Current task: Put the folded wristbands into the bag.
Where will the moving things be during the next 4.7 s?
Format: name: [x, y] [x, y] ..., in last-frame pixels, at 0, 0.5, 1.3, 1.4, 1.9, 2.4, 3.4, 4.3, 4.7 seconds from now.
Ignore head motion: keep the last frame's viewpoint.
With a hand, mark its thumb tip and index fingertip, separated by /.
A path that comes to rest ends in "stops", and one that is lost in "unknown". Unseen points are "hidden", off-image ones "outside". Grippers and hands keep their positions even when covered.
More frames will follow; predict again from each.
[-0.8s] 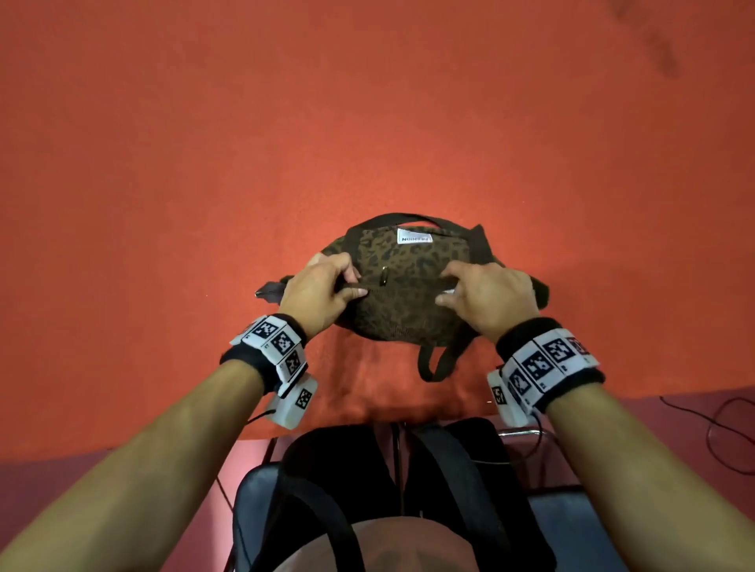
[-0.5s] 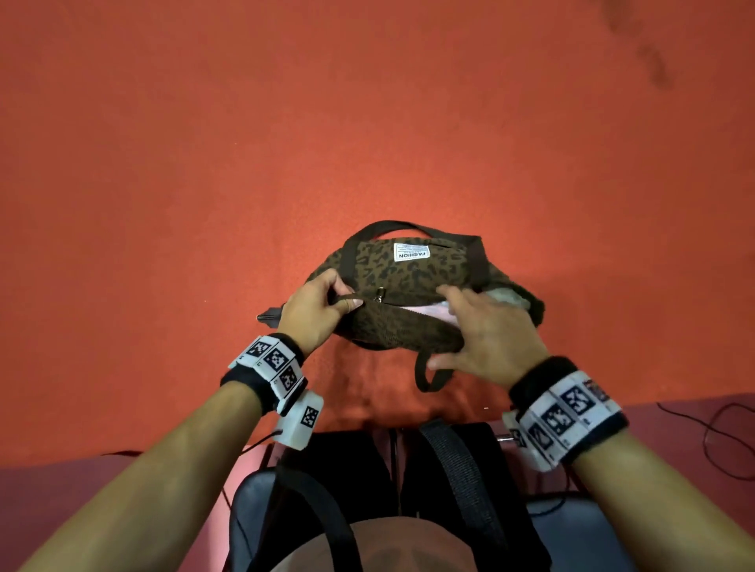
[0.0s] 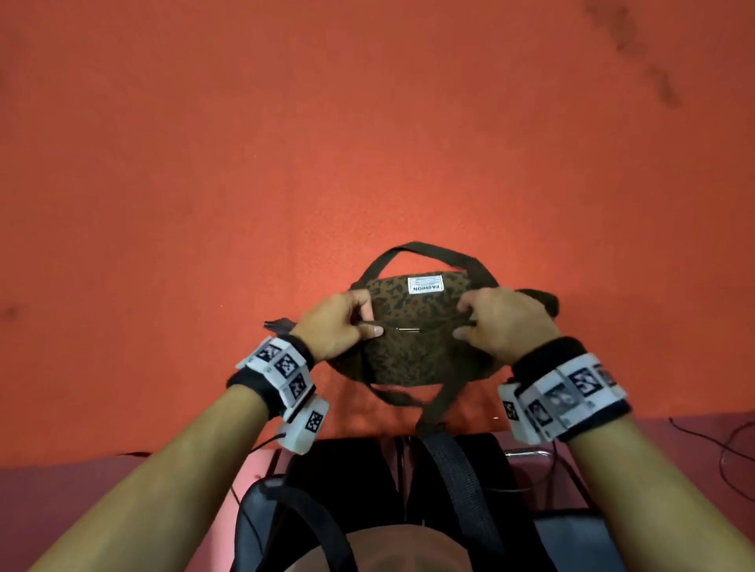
leopard print bag: [415, 328] [416, 338] [417, 342] [418, 342] [419, 333] [408, 345] [417, 327] [505, 361] [614, 425]
left hand: [379, 330]/[366, 325] [380, 349]/[367, 345] [378, 356]/[364, 352] [378, 356]/[364, 352] [361, 344]/[347, 342] [366, 376]/[357, 323] [408, 307]/[398, 291] [482, 316]/[505, 310] [586, 377]/[618, 374]
right hand: [453, 332]/[456, 314] [401, 349]/[408, 339] [406, 343]/[413, 348] [421, 347]/[420, 349] [554, 314]/[563, 313] [427, 379]/[428, 311] [441, 306]/[449, 294] [539, 355]/[545, 346] [652, 431]/[657, 415]

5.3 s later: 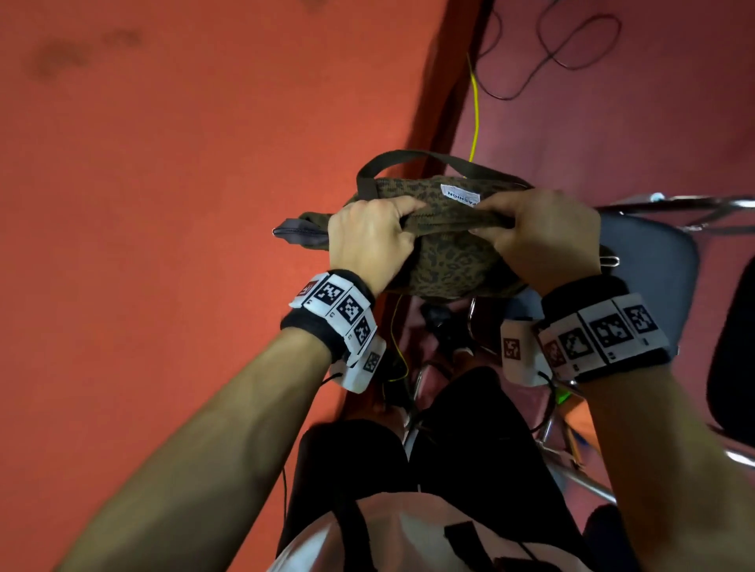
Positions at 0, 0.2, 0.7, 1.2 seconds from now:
leopard print bag: [446, 238] [510, 243] [617, 270] [647, 304]
left hand: [407, 221]/[425, 200] [484, 222]/[500, 206] [596, 243]/[628, 239] [644, 278]/[672, 279]
right hand: [472, 225]/[475, 201] [538, 244]/[544, 221] [634, 281]/[639, 269] [652, 321]/[659, 315]

